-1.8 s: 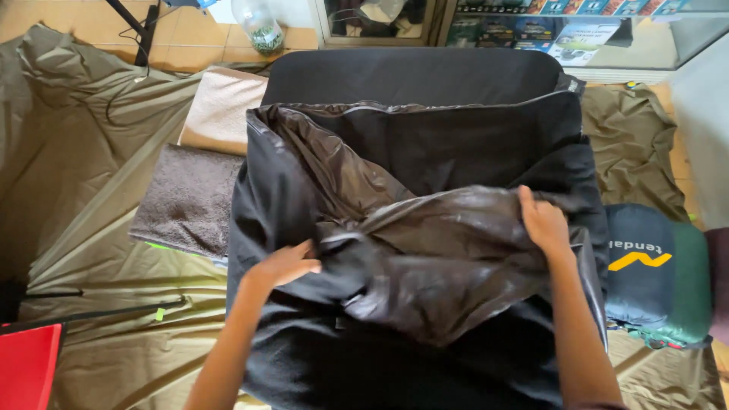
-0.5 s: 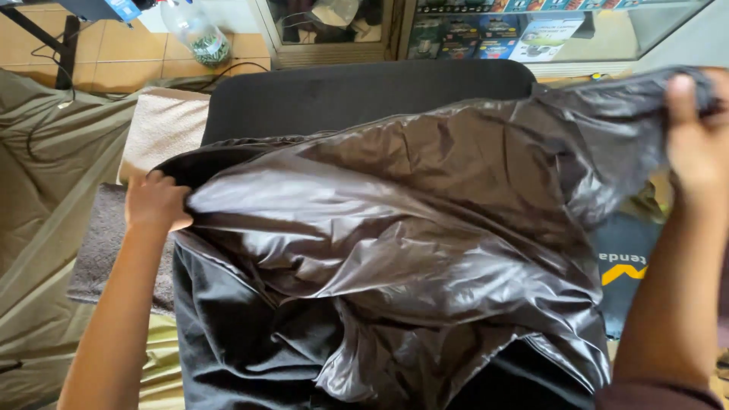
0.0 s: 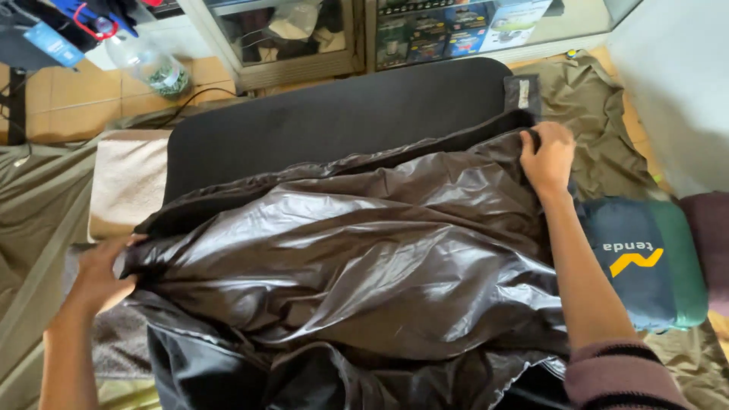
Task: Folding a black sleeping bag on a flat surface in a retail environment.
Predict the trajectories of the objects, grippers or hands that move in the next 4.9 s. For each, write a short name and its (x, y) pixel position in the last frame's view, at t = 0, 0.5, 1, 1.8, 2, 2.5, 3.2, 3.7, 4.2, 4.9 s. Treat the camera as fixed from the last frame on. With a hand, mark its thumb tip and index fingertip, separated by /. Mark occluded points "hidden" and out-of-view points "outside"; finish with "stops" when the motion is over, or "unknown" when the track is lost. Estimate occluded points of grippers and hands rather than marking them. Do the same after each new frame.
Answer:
black sleeping bag: (364, 279) (358, 274) (373, 275) (381, 279) (388, 284) (406, 281) (419, 274) (414, 329) (399, 335) (388, 338)
left hand: (134, 283)/(146, 239) (114, 253)/(123, 242) (137, 238)/(130, 242) (305, 196)/(306, 183) (446, 194)/(454, 186) (547, 192)/(541, 187) (549, 198)/(577, 172) (264, 233)/(260, 216) (154, 306)/(157, 272) (148, 243)/(145, 237)
right hand: (525, 135)/(531, 134) (548, 127)/(551, 125) (582, 135)/(581, 137) (567, 230)/(567, 232) (576, 283)/(569, 296) (610, 395)/(601, 382) outside (504, 401)/(495, 399) outside (611, 253)/(595, 254)

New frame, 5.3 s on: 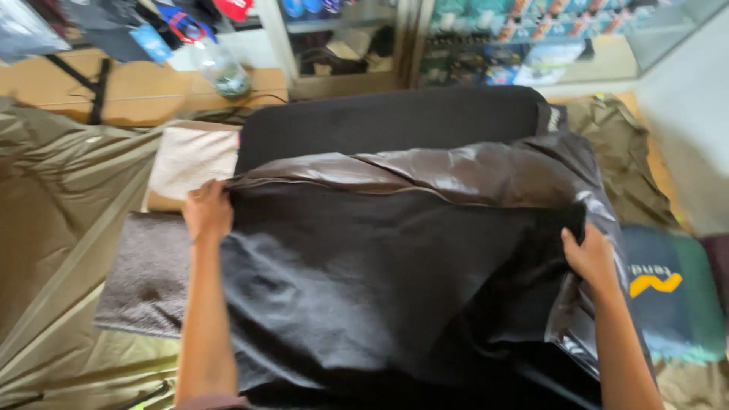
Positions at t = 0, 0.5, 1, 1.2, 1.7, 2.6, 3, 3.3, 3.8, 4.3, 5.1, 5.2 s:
black sleeping bag: (410, 279) (408, 270) (401, 248) (391, 254) (381, 253) (418, 239) (426, 259) (432, 267) (432, 252) (462, 231) (465, 224) (466, 226)
left hand: (221, 194)/(224, 185) (228, 173)/(210, 170) (217, 160)/(198, 167) (226, 170)/(207, 172) (210, 159)/(191, 152) (401, 213)/(401, 192) (437, 262)/(438, 242) (504, 265)/(527, 260) (573, 254)/(578, 256) (585, 225)/(596, 234) (575, 148)/(585, 145) (581, 144)/(592, 142)
right hand: (566, 231)/(578, 233) (596, 149)/(604, 158) (599, 137)/(604, 142) (564, 135)/(574, 150) (552, 131)/(573, 143) (523, 225)/(531, 206) (577, 276)/(603, 272) (583, 359)/(607, 354) (621, 397)/(633, 388) outside outside outside

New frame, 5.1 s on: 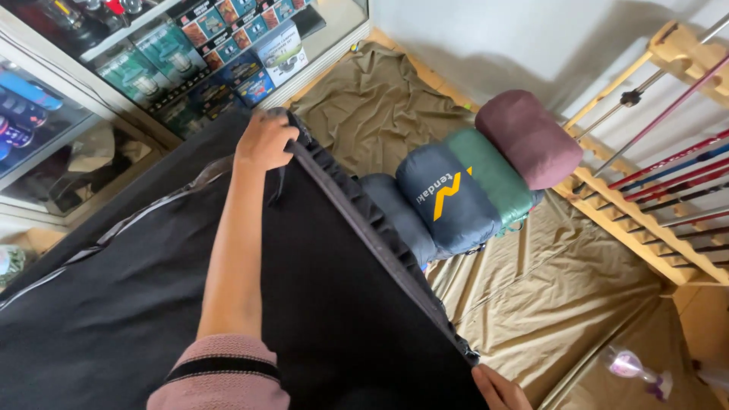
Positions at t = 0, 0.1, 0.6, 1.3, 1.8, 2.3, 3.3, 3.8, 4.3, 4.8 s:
black sleeping bag: (228, 290) (228, 293) (237, 301) (219, 361) (242, 346) (232, 348) outside outside (203, 397) (222, 352)
left hand: (285, 149)/(291, 142) (288, 142)/(294, 136) (313, 143)/(318, 120) (164, 408)/(146, 389) outside outside outside outside outside outside
right hand: (474, 374)/(475, 369) (473, 372)/(477, 385) (484, 370)/(481, 380) (450, 348)/(454, 327) (300, 374)/(290, 345) (438, 344)/(435, 332) (497, 334)/(493, 308) (438, 326)/(429, 282) (422, 283)/(408, 267) (360, 228)/(367, 211)

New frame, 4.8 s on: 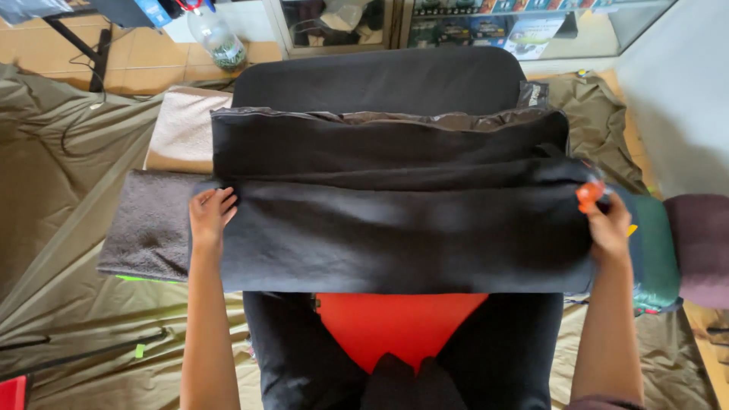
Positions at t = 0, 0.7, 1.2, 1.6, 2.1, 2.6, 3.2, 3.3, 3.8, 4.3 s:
black sleeping bag: (399, 205) (396, 207) (385, 201) (391, 200) (393, 205) (400, 191) (392, 175) (396, 172) (394, 164) (391, 203)
left hand: (219, 192)/(212, 195) (267, 186)/(267, 183) (256, 172)/(250, 177) (221, 200)/(205, 193) (189, 198)/(189, 199) (212, 127)/(207, 132) (230, 122)/(211, 124) (227, 121)/(210, 133) (213, 204)/(205, 208) (211, 268)/(186, 255)
right hand: (582, 193)/(592, 187) (624, 166)/(629, 177) (540, 149)/(554, 148) (533, 169)/(546, 157) (579, 199)/(583, 187) (565, 120)/(579, 123) (545, 102)/(589, 102) (547, 97)/(578, 101) (563, 179)/(569, 188) (579, 206)/(601, 194)

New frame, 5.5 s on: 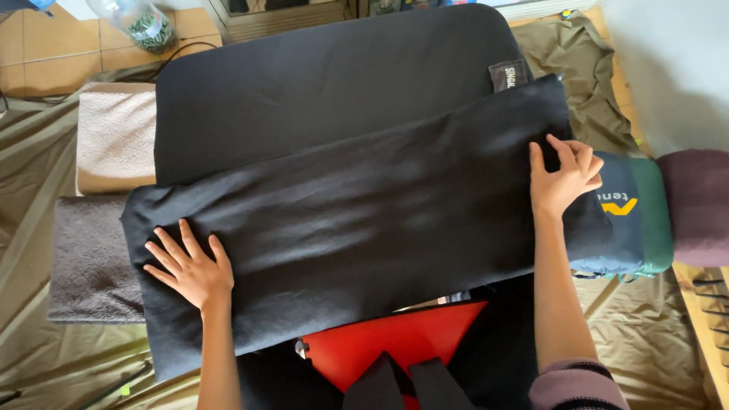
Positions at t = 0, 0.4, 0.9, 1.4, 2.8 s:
black sleeping bag: (364, 228) (368, 226) (381, 227) (366, 227) (374, 138)
left hand: (211, 237)/(179, 222) (211, 239)/(179, 224) (176, 190)/(180, 185) (125, 189)/(121, 203) outside
right hand: (532, 147)/(548, 136) (541, 143)/(537, 144) (498, 94)/(501, 84) (506, 95)/(503, 102) (652, 127)/(725, 46)

